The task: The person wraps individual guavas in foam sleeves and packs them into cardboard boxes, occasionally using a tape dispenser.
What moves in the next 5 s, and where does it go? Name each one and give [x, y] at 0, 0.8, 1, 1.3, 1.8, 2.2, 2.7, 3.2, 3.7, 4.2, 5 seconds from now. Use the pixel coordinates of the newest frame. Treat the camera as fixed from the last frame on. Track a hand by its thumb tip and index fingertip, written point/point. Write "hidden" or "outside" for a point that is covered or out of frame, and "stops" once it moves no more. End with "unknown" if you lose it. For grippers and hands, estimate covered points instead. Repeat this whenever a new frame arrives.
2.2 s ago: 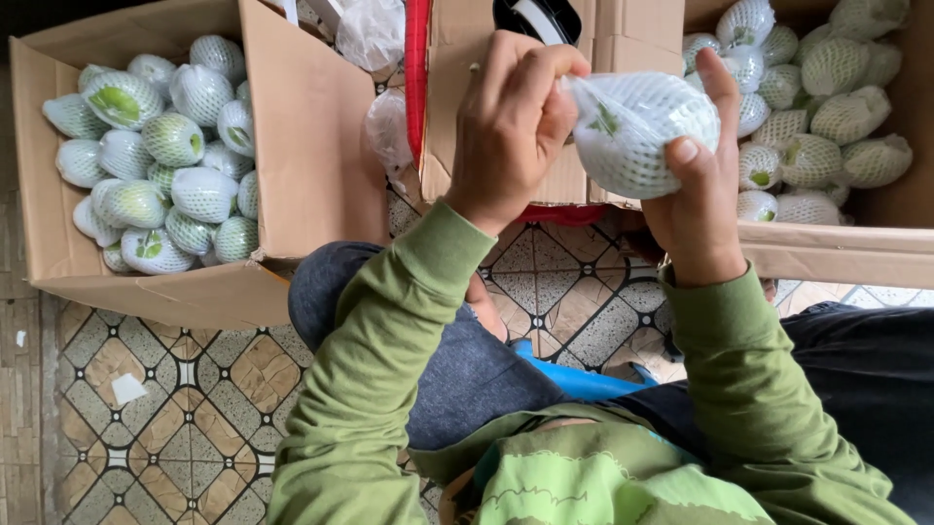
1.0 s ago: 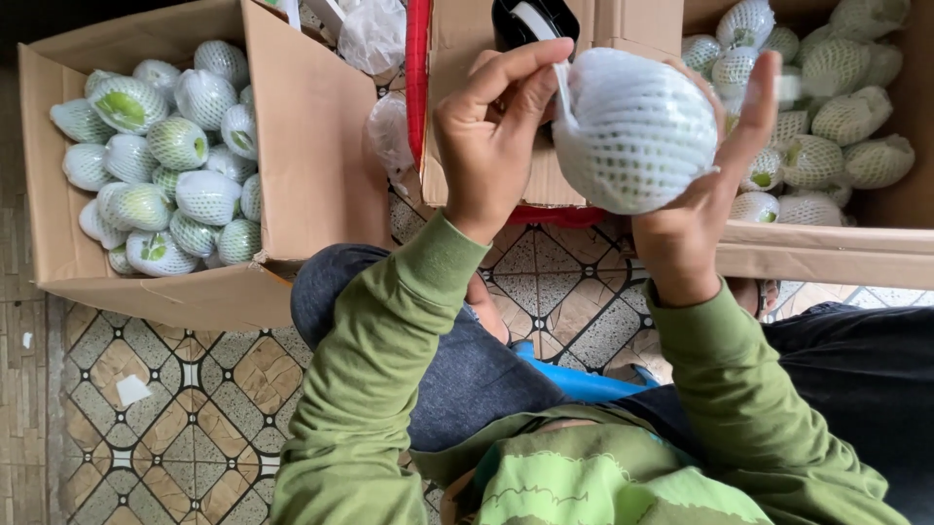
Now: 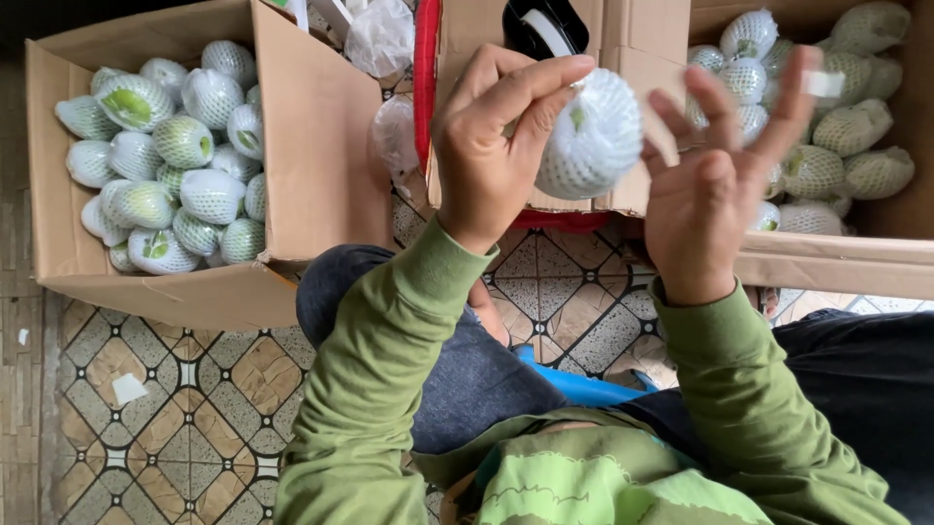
guava in white foam net and plastic wrap: [590, 136] [617, 162] [602, 170] [621, 160] [659, 131] [668, 140] [663, 94] [643, 104] [635, 97] [639, 109] [651, 90]
left hand: [561, 84]/[572, 59] [573, 100]/[582, 75] [609, 126]/[621, 109] [595, 111]/[600, 84] [626, 146]/[634, 111] [616, 170]/[633, 96] [633, 150]/[625, 26] [654, 157]/[630, 49] [650, 158]/[614, 47] [605, 118]/[618, 57] [617, 97]/[638, 43]
right hand: [701, 159]/[788, 64] [709, 128]/[694, 83] [667, 130]/[594, 108] [707, 141]/[634, 91] [722, 134]/[721, 66] [747, 156]/[755, 38] [893, 40]/[818, 70] [710, 125]/[726, 167] [666, 115]/[729, 134] [656, 130]/[744, 155] [768, 82]/[764, 15]

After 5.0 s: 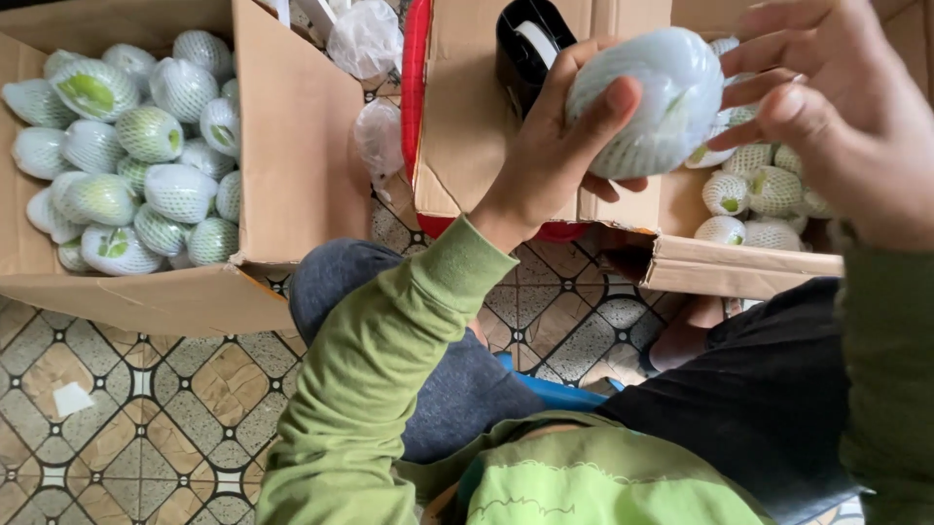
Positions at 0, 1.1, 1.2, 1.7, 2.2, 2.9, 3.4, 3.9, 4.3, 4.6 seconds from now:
guava in white foam net and plastic wrap: [647, 102] [732, 29] [722, 34] [712, 58] [711, 31] [693, 54] [664, 78] [659, 87] [657, 95] [648, 100]
left hand: [621, 106]/[631, 57] [677, 63]/[668, 4] [685, 60]/[676, 5] [658, 29]/[661, 42] [685, 54]/[639, 39] [631, 77]/[638, 69] [631, 53]/outside [596, 50]/[595, 46] [579, 88]/[636, 54] [619, 91]/[619, 79]
right hand: [755, 100]/[749, 38] outside/[681, 2] outside/[675, 10] [775, 9]/[677, 24] outside/[669, 11] [755, 5]/[659, 29] [711, 26]/[630, 61] [722, 47]/[639, 61] [720, 50]/[631, 67] [709, 60]/[626, 75]

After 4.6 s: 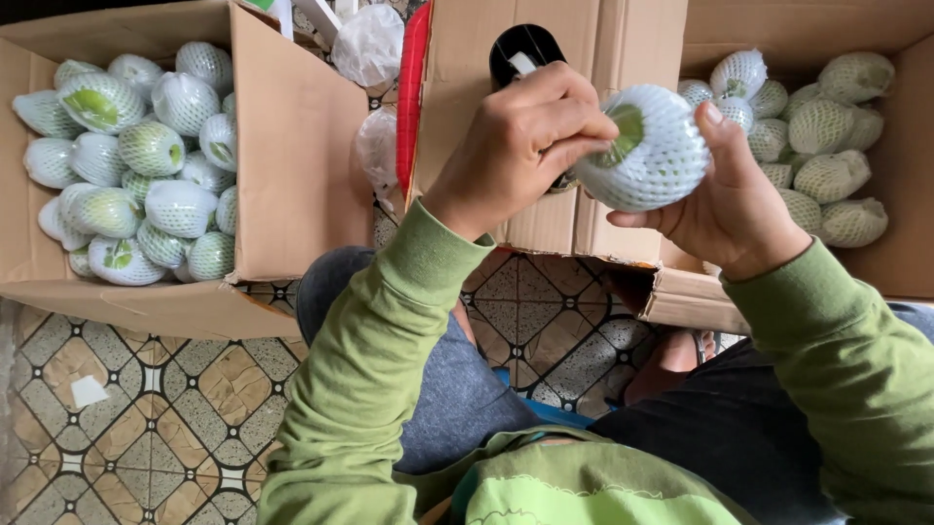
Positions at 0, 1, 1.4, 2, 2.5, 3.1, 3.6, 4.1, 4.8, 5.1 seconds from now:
guava in white foam net and plastic wrap: [642, 147] [630, 141] [642, 158] [616, 138] [641, 114] [636, 189] [647, 112] [674, 98] [474, 47] [495, 51]
left hand: [610, 138]/[610, 128] [574, 63]/[588, 50] [596, 89]/[614, 69] [570, 70]/[581, 55] [580, 78]/[587, 61] [627, 138]/[637, 105] [579, 94]/[596, 77] [602, 119]/[577, 44] [468, 34]/[475, 16] [489, 33]/[474, 11]
right hand: [707, 112]/[623, 113] [608, 221]/[678, 80] [699, 172]/[632, 101] [694, 155]/[639, 108] [718, 115]/[670, 98] [688, 107]/[580, 147] [626, 171]/[702, 63] [643, 159]/[747, 54] [570, 122]/[560, 142] [572, 118]/[562, 141]

